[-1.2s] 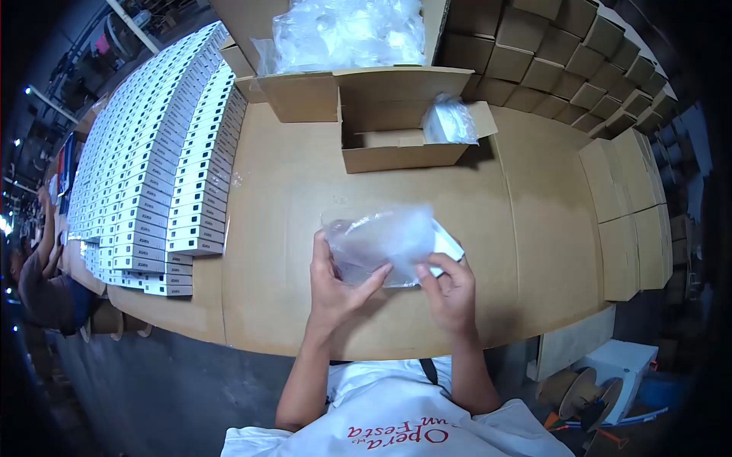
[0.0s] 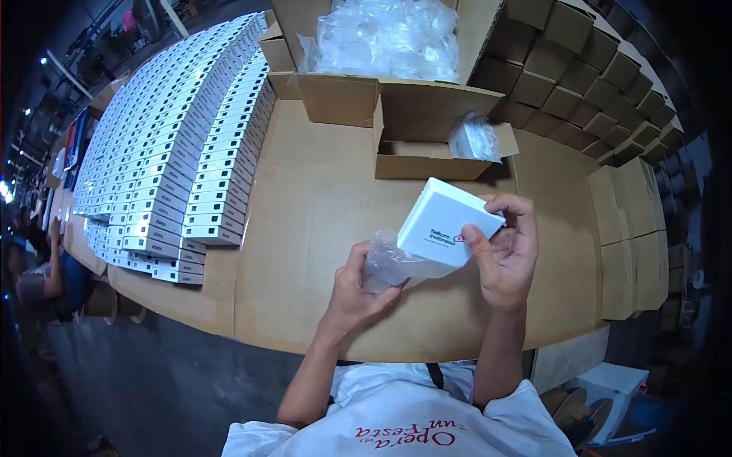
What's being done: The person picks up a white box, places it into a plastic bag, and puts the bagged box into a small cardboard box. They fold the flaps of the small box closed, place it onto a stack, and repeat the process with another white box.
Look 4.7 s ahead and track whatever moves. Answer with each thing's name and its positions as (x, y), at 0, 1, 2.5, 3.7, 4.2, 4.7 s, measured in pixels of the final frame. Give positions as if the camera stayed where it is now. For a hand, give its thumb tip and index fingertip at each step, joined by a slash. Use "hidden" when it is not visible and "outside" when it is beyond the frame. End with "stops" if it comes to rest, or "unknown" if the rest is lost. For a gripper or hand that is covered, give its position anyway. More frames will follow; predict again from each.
small white box with logo: (450, 223) (398, 227) (405, 255) (413, 249) (410, 262) (477, 146)
clear plastic bag: (396, 264) (397, 263) (405, 251) (403, 245) (407, 262) (476, 142)
left hand: (405, 284)/(382, 248) (365, 241)/(377, 232) (376, 247)/(384, 244) (363, 249)/(350, 228) (401, 271)/(395, 237) (273, 253)/(256, 222)
right hand: (462, 230)/(487, 207) (431, 244)/(437, 219) (429, 262)/(428, 254) (431, 263)/(433, 241) (433, 273)/(431, 252) (496, 174)/(504, 164)

